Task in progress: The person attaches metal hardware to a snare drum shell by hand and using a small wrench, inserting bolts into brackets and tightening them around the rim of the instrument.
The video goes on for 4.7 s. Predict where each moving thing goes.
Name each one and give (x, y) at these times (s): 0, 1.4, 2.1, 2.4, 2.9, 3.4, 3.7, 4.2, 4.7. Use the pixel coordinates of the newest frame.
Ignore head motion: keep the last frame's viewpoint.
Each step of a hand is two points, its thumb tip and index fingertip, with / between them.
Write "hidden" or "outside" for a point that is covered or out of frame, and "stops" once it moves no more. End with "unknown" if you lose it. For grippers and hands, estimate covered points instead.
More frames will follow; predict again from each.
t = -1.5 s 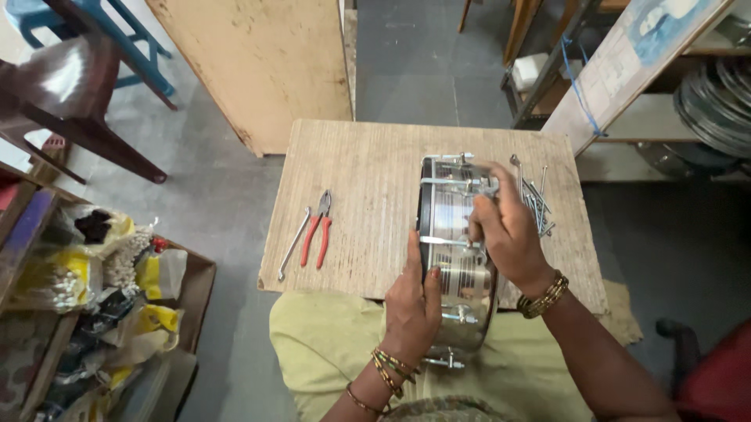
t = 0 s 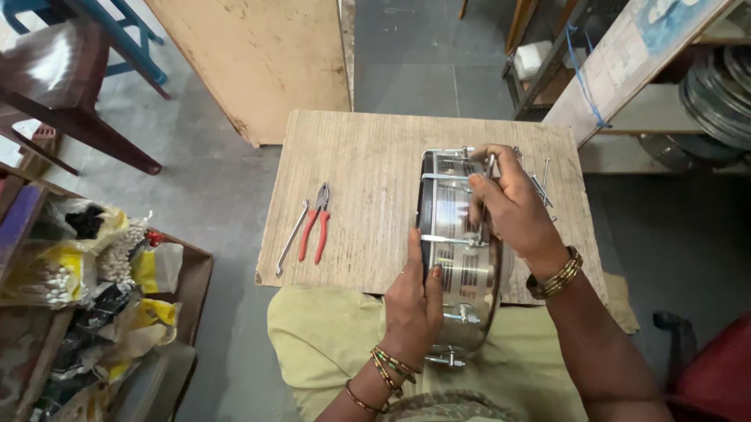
chrome snare drum: (460, 254) (460, 251) (459, 251) (459, 244) (461, 256) (460, 249) (458, 242) (461, 245) (466, 282)
small silver wrench: (489, 188) (500, 184) (512, 252) (516, 221) (526, 188) (498, 257) (518, 245) (507, 183) (510, 211)
left hand: (434, 270)/(409, 227) (437, 267)/(411, 226) (438, 268)/(411, 225) (440, 267)/(413, 225) (435, 269)/(410, 226) (435, 269)/(411, 226) (436, 265)/(410, 224) (435, 264)/(410, 222) (453, 226)/(400, 184)
right hand: (474, 178)/(471, 160) (483, 178)/(485, 153) (499, 245)/(514, 234) (505, 221)/(518, 198) (526, 160)/(530, 138) (497, 260)/(505, 260) (507, 241)/(522, 229) (494, 178)/(495, 152) (499, 219)/(499, 183)

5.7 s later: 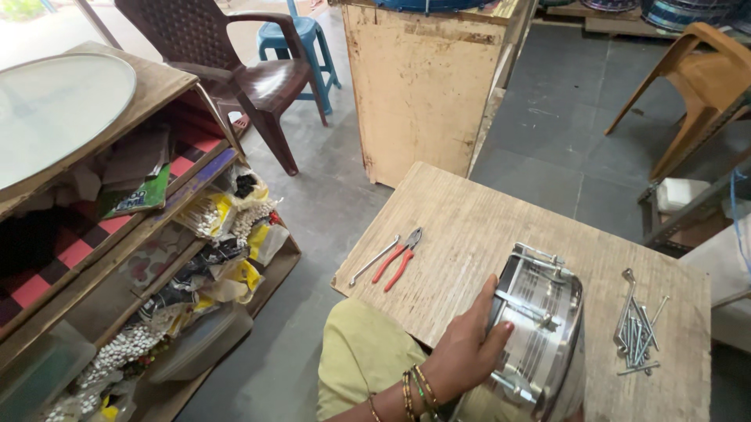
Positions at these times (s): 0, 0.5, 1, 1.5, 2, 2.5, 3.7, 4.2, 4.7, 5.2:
chrome snare drum: (534, 334) (524, 333) (541, 318) (531, 319) (540, 317) (541, 314) (539, 309) stops
small silver wrench: hidden hidden hidden (597, 368) (636, 348) (596, 344) (554, 401) (592, 363) (583, 334) (607, 290)
left hand: (505, 330)/(487, 277) (491, 332)/(476, 278) (492, 359)/(479, 307) (507, 317)/(490, 269) (519, 314)/(505, 267) (521, 325)/(505, 275) (521, 318)/(503, 267) (518, 320)/(503, 270) (518, 312)/(496, 267) (517, 319)/(500, 269)
right hand: (569, 352)/(549, 352) (562, 329)/(548, 335) (552, 318)/(544, 326) (619, 355)/(616, 366) (659, 347)/(684, 340) (599, 351)/(607, 343) (564, 421)/outside (579, 361)/(579, 344) (591, 338)/(598, 333) (625, 270)/(641, 246)

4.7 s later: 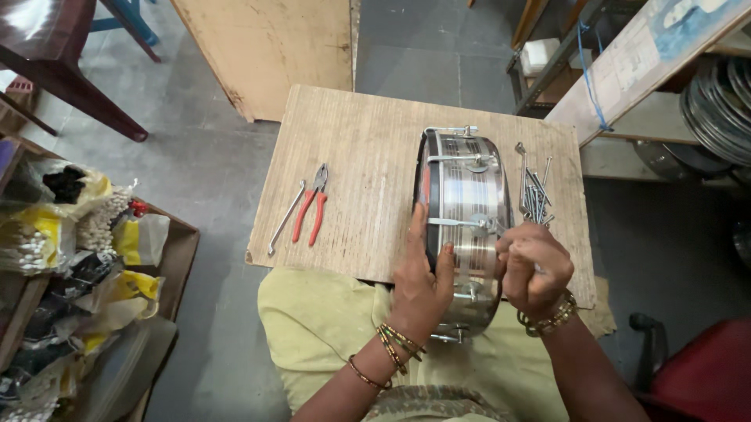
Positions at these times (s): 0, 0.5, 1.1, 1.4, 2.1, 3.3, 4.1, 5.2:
chrome snare drum: (462, 233) (461, 234) (460, 233) (462, 235) (465, 253) stops
small silver wrench: (512, 244) (520, 188) (503, 170) (545, 207) (508, 240) (517, 310) (544, 288) (560, 308)
left hand: (446, 243)/(413, 204) (446, 247)/(416, 202) (443, 248)/(415, 204) (444, 254)/(414, 209) (442, 308)/(417, 264) (443, 311)/(420, 267) (445, 317)/(424, 269) (441, 311)/(418, 268)
right hand: (519, 244)/(525, 239) (533, 164)/(543, 133) (490, 157)/(491, 128) (542, 196)/(559, 172) (503, 241)/(496, 214) (526, 300)/(531, 295) (538, 272)/(548, 253) (560, 304)/(585, 287)

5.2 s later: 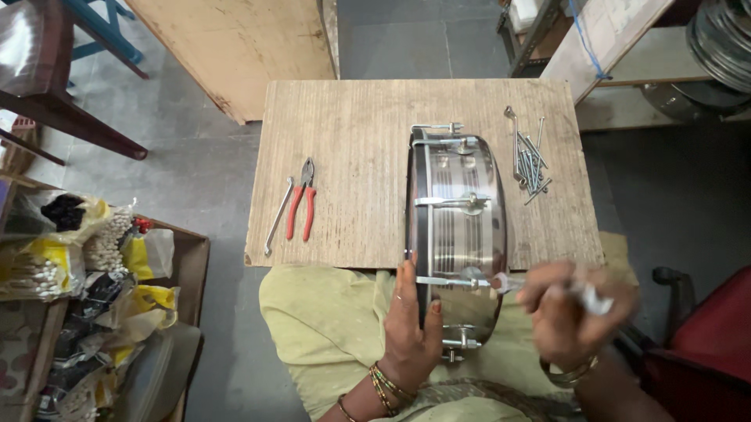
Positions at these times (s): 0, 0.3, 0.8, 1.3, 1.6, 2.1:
small silver wrench: (549, 292) (510, 303) (509, 224) (527, 261) (550, 298) (512, 219)
right hand: (550, 287)/(573, 268) (505, 308)/(526, 315) (505, 221)/(502, 188) (516, 251)/(525, 225) (550, 290)/(575, 281) (498, 222)/(488, 195)

